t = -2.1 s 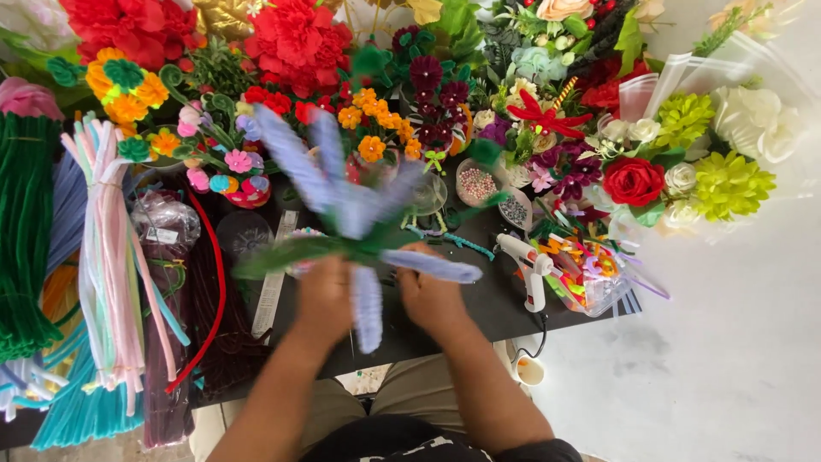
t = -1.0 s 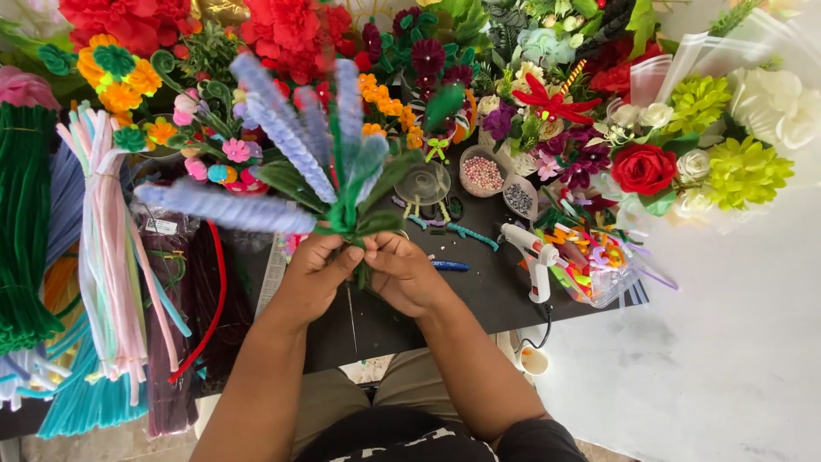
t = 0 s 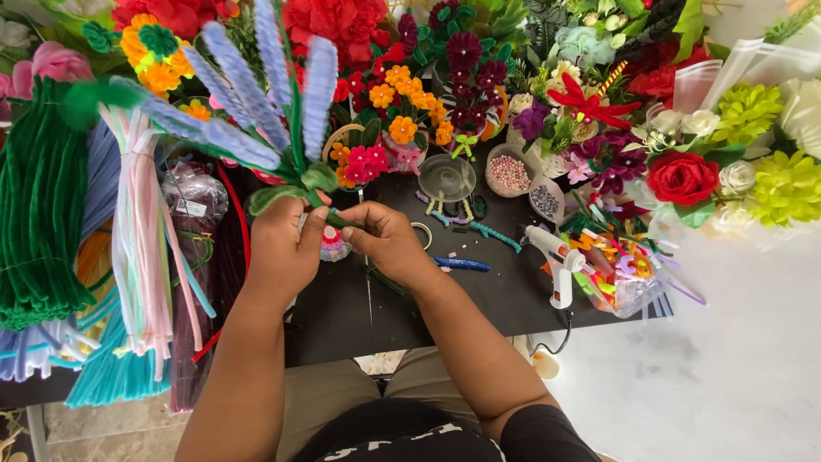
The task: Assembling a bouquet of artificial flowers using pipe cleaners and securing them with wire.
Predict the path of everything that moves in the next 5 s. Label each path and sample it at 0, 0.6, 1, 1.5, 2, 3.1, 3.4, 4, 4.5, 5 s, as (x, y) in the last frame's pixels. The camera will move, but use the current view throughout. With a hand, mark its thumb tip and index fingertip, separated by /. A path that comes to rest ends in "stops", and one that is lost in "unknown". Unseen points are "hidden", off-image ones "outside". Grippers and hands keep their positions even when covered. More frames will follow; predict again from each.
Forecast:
lavender pipe-cleaner bouquet: (269, 144) (264, 150) (287, 153) (301, 163) (303, 175) (293, 206) (287, 206) (280, 205) (302, 202) (297, 210)
blue-handled wire cutters: (459, 264) (459, 264) (442, 276) (445, 300) (425, 272) (432, 260) (430, 261) (429, 259) (437, 254) (442, 259)
left hand: (316, 208)/(322, 208) (312, 219)/(316, 219) (347, 216)/(359, 215) (383, 216)/(390, 209) (398, 220)/(406, 212) (397, 230)/(398, 223) (399, 231)/(398, 226) (391, 225)/(389, 219) (396, 218)/(394, 212) (405, 227)/(405, 221)
right hand: (345, 229)/(343, 216) (393, 238)/(379, 221) (444, 306)/(455, 258) (454, 306)/(415, 281) (402, 306)/(401, 257) (411, 286)/(405, 248) (409, 286)/(403, 247) (407, 281)/(403, 242) (412, 272)/(407, 235) (419, 264)/(413, 259)

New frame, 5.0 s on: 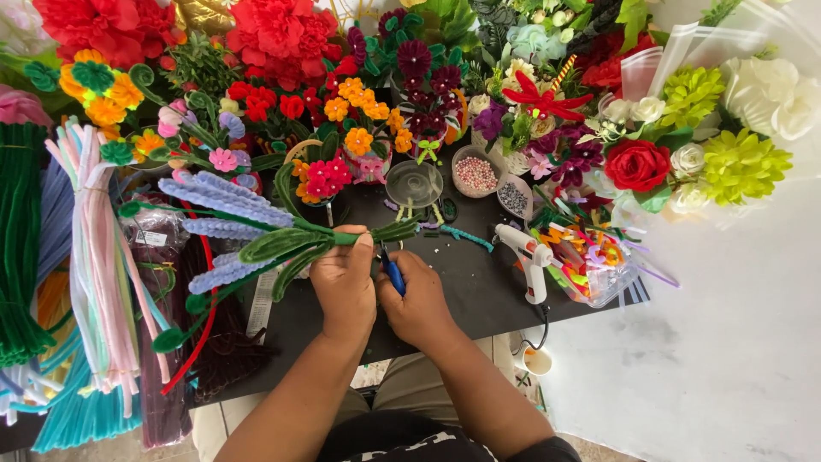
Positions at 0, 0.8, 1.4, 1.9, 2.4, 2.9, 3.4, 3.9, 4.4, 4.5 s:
lavender pipe-cleaner bouquet: (254, 234) (259, 229) (263, 229) (256, 229) (255, 228) (259, 229) (270, 226) (274, 222) (281, 209) (274, 207)
blue-handled wire cutters: (393, 272) (396, 273) (402, 271) (400, 277) (405, 277) (400, 277) (406, 274) (408, 275) (399, 283) (395, 289)
left hand: (368, 240)/(367, 234) (373, 238)/(371, 232) (376, 239)/(375, 233) (367, 236)/(366, 230) (369, 233)/(368, 226) (369, 236)/(367, 228) (380, 239)/(379, 233) (384, 244)/(382, 237) (382, 244)/(380, 237) (377, 241)/(376, 233)
right hand: (385, 275)/(380, 271) (389, 279)/(384, 274) (395, 276)/(388, 271) (391, 297)/(384, 268) (394, 298)/(391, 267) (391, 296)/(386, 265) (397, 285)/(393, 273) (398, 298)/(389, 279) (397, 313)/(374, 286) (395, 319)/(372, 294)

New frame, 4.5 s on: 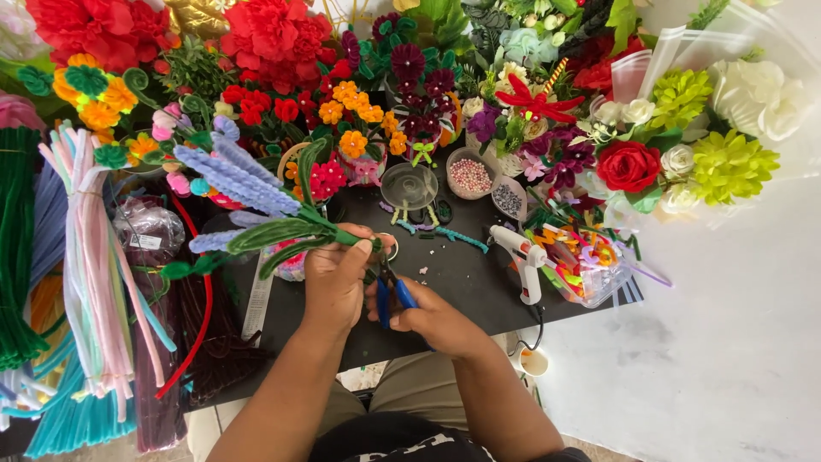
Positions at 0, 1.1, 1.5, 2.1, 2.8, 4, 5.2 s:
lavender pipe-cleaner bouquet: (269, 209) (242, 206) (264, 222) (272, 222) (281, 222) (273, 226) (287, 226)
blue-handled wire cutters: (390, 290) (439, 270) stops
left hand: (372, 242)/(371, 235) (281, 248)/(277, 260) (279, 242)/(274, 267) (283, 240)/(277, 261) (287, 240)/(278, 267) (277, 240)/(267, 282) (285, 250)/(288, 257)
right hand: (390, 321)/(367, 295) (358, 254)/(353, 240) (307, 247)/(305, 242) (307, 248)/(301, 241) (302, 245)/(291, 224) (295, 247)/(284, 233) (302, 243)/(306, 252)

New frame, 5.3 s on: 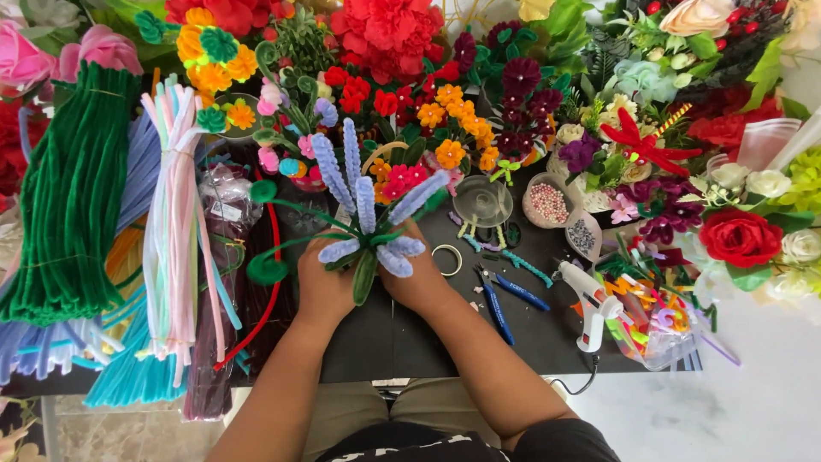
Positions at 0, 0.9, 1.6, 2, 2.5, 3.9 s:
lavender pipe-cleaner bouquet: (363, 223) (372, 227) (391, 238) (373, 223) (396, 228) (404, 245)
small multicolored pipe-cleaner pot: hidden hidden hidden (403, 282) (452, 302) (508, 312)
left hand: (359, 244)/(358, 255) (362, 250)/(364, 252) (377, 260)/(377, 267) (381, 251)/(373, 278) (388, 281)/(383, 276) (375, 292)/(365, 280)
right hand: (375, 245)/(383, 264) (385, 247)/(376, 228) (381, 284)/(392, 243) (399, 306)/(419, 247) (441, 324)/(475, 275) (486, 335)/(533, 293)

